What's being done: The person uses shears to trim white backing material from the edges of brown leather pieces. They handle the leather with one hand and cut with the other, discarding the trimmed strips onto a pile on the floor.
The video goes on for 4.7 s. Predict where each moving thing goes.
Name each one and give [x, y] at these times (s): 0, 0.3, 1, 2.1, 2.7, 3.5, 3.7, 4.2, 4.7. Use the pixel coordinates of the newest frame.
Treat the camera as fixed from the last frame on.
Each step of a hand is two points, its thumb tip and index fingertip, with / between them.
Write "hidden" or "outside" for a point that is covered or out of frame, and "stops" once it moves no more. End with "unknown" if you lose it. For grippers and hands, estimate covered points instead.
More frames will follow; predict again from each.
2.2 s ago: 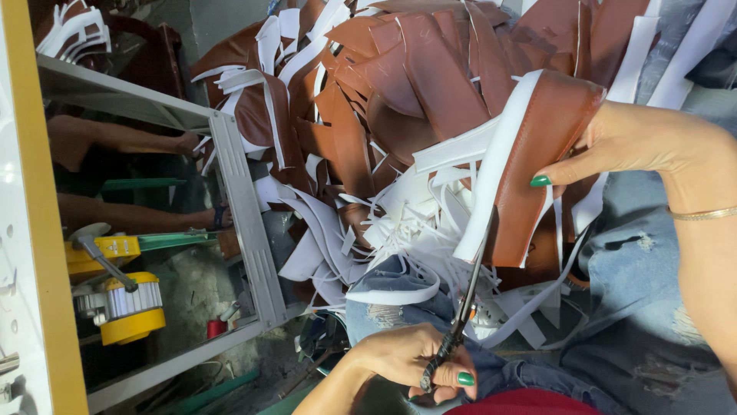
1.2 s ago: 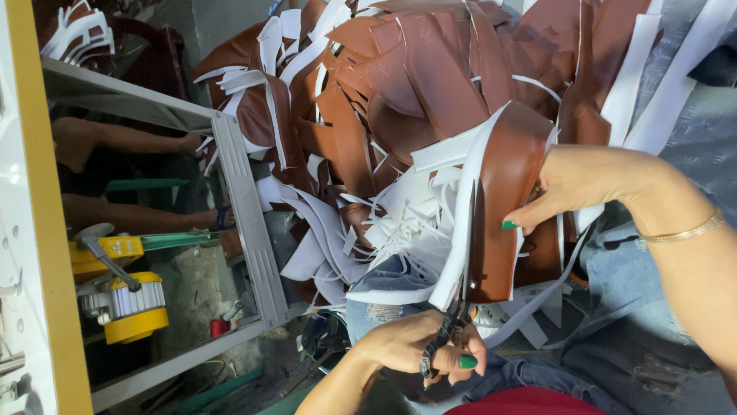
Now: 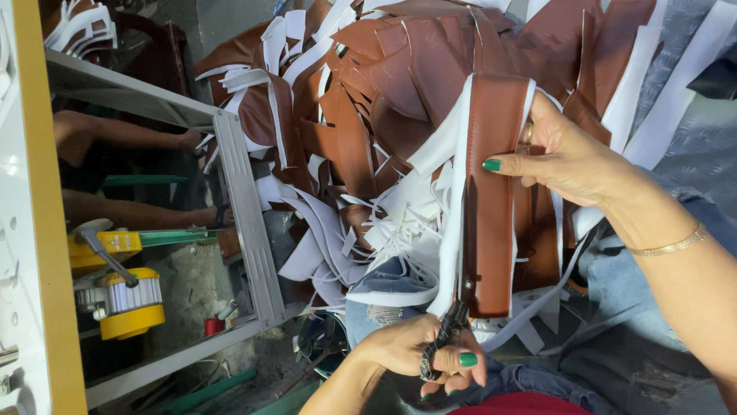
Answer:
metal shears with wrapped handles: [464, 288] [459, 275] [453, 260] [471, 279] [472, 273] [469, 262] [470, 260] [457, 246] [469, 263]
long brown leather strip with white backing: [492, 190] [482, 193] [472, 198] [498, 168] [500, 162] [491, 171] [492, 166] [471, 165] [506, 171]
left hand: [470, 360]/[474, 376] [468, 343]/[478, 355] [462, 321]/[471, 339] [485, 348]/[488, 364] [475, 348]/[494, 343] [484, 332]/[498, 341] [487, 327]/[493, 347] [471, 313]/[488, 325] [485, 334]/[490, 343]
right hand: [494, 169]/[489, 98] [480, 183]/[476, 104] [475, 206]/[460, 125] [499, 124]/[508, 69] [500, 136]/[510, 80] [488, 146]/[495, 91] [491, 145]/[499, 89] [475, 165]/[478, 115] [529, 101]/[489, 110]

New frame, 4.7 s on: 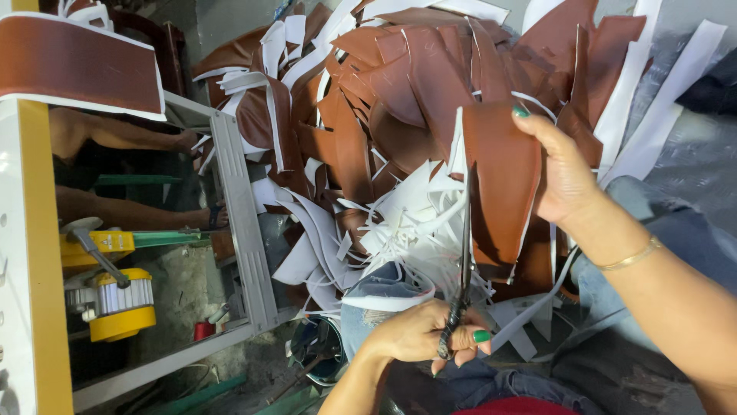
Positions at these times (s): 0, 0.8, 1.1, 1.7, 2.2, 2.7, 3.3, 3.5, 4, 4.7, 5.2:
metal shears with wrapped handles: [465, 267] [464, 261] [466, 260] [463, 260] [465, 255] [468, 258] [454, 251] [459, 254] [465, 259] [459, 245] [458, 246]
long brown leather strip with white backing: [502, 179] [482, 166] [486, 159] [496, 172] [493, 131] [493, 153] [475, 164] [494, 181] [485, 129] [469, 156] [471, 169]
left hand: [481, 337]/[485, 347] [484, 324]/[487, 321] [490, 321]/[492, 336] [475, 323]/[474, 313] [482, 315]/[479, 306] [491, 326]/[493, 340] [481, 311]/[485, 326] [482, 308]/[483, 312] [474, 327]/[483, 315] [479, 319]/[497, 318] [478, 320]/[498, 330]
right hand: [525, 112]/[486, 120] [497, 140]/[489, 113] [501, 142]/[496, 109] [512, 128]/[490, 115] [501, 141]/[500, 118] [501, 144]/[501, 109] [480, 172]/[476, 132] [499, 143]/[477, 136] [487, 156]/[482, 122] [469, 175]/[476, 118] [475, 178]/[468, 144]

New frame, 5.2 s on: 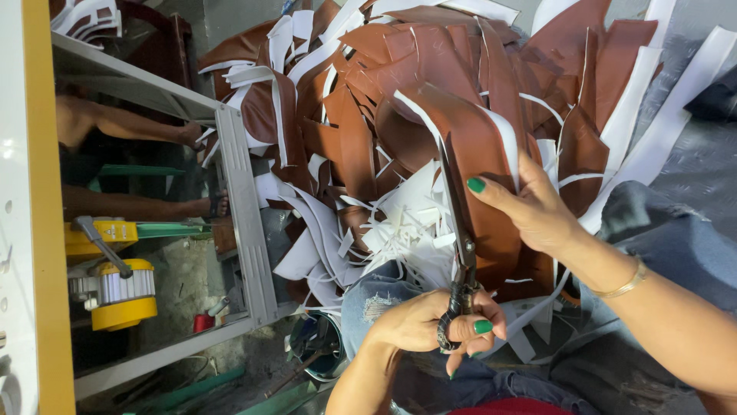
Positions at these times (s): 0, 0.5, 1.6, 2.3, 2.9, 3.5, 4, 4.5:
metal shears with wrapped handles: [464, 250] [478, 272] [463, 255] [482, 266] [471, 248] [448, 231] [434, 220] [411, 210]
long brown leather strip with white backing: [479, 173] [493, 134] [476, 155] [486, 142] [470, 158] [453, 168] [447, 175] [440, 187]
left hand: [482, 326]/[501, 336] [493, 352]/[506, 346] [489, 321]/[501, 320] [498, 342]/[515, 339] [494, 321]/[510, 335] [475, 297]/[498, 305] [469, 285]/[489, 290] [439, 270]/[465, 276]
right hand: [483, 183]/[477, 148] [500, 154]/[500, 118] [495, 172]/[483, 135] [496, 158]/[484, 135] [482, 178]/[472, 168] [468, 194]/[456, 179] [458, 199]/[445, 187] [454, 201]/[436, 190]

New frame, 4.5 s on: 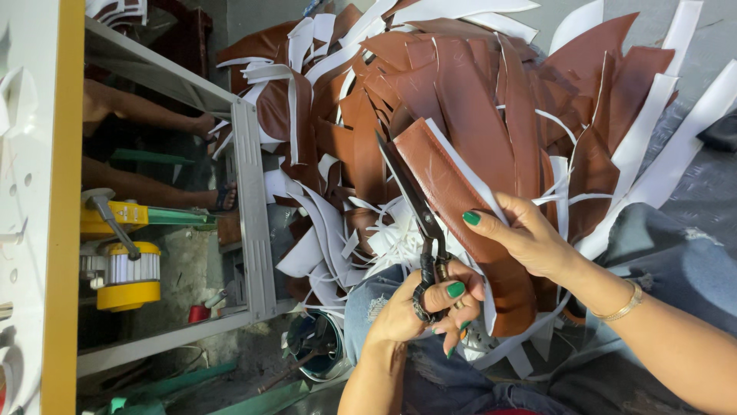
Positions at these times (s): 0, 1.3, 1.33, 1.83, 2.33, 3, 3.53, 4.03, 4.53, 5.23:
metal shears with wrapped handles: [428, 224] [353, 220] [354, 218] [460, 280] [438, 311] [462, 320] [505, 334] [505, 332] [477, 314] [482, 324]
long brown leather strip with white backing: [458, 202] [429, 210] [436, 209] [525, 181] [492, 186] [457, 191] [497, 212] [492, 224] [473, 235] [471, 240]
left hand: [453, 287]/[476, 294] [404, 208]/[419, 213] [412, 210]/[424, 212] [525, 310]/[527, 317] [468, 312]/[483, 317] [499, 347]/[509, 346] outside/[545, 405] outside [488, 395]/[514, 401] [494, 410]/[528, 403]
right hand: [472, 218]/[454, 205] [478, 222]/[453, 265] [481, 215]/[455, 250] [480, 222]/[478, 187] unknown

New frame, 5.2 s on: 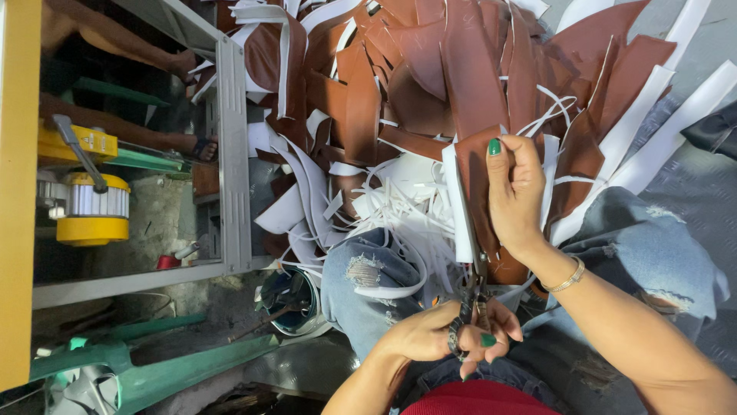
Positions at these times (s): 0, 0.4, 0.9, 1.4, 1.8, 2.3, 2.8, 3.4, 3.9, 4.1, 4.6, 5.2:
metal shears with wrapped handles: [476, 267] [476, 265] [474, 302] [475, 277] [474, 283] [472, 267] [470, 260] [470, 289] [467, 273] [464, 269] [463, 255] [458, 259]
long brown leather strip with white backing: [474, 188] [476, 187] [495, 179] [488, 179] [486, 186] [480, 190] [476, 193] [499, 174] [492, 169] [486, 169] [482, 163] [484, 171]
left hand: [479, 344]/[509, 342] [484, 338]/[506, 338] [470, 365]/[488, 365] [477, 354]/[495, 357] [474, 354]/[488, 358] [479, 345]/[497, 351] [481, 339]/[494, 344] [460, 362]/[478, 362] [469, 354]/[483, 352] [465, 350]/[482, 344] [466, 330]/[482, 332] [461, 326]/[480, 326]
right hand: [491, 150]/[490, 148] [500, 143]/[490, 141] [505, 122]/[488, 118] [506, 125]/[493, 124] [500, 131]/[486, 130] [496, 139]/[478, 147] [491, 143]/[471, 148] [515, 111]/[501, 104] [501, 124]/[494, 110] [489, 136]/[483, 120] [481, 149]/[477, 140] [510, 126]/[475, 134]

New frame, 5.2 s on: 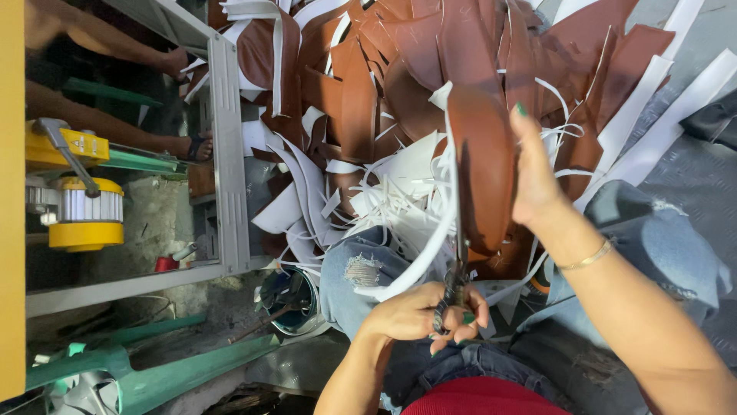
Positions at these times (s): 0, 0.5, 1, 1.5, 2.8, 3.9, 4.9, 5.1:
metal shears with wrapped handles: [458, 256] [474, 260] [471, 255] [468, 246] [387, 201] [473, 285] [483, 282] [486, 276]
long brown leather strip with white backing: [484, 167] [495, 172] [491, 169] [490, 169] [473, 161] [557, 123] stops
left hand: [462, 323]/[481, 323] [468, 338]/[492, 336] [475, 333]/[494, 335] [472, 316]/[488, 323] [448, 222]/[446, 213] [456, 343]/[462, 318] [473, 338]/[487, 322] [475, 338]/[487, 320]
right hand: [510, 122]/[474, 130] [506, 122]/[496, 108] [499, 134]/[492, 119] [493, 141]/[488, 124] [481, 174]/[465, 135] [584, 133]/[547, 125] [579, 119]/[548, 119] [578, 117]/[548, 116]

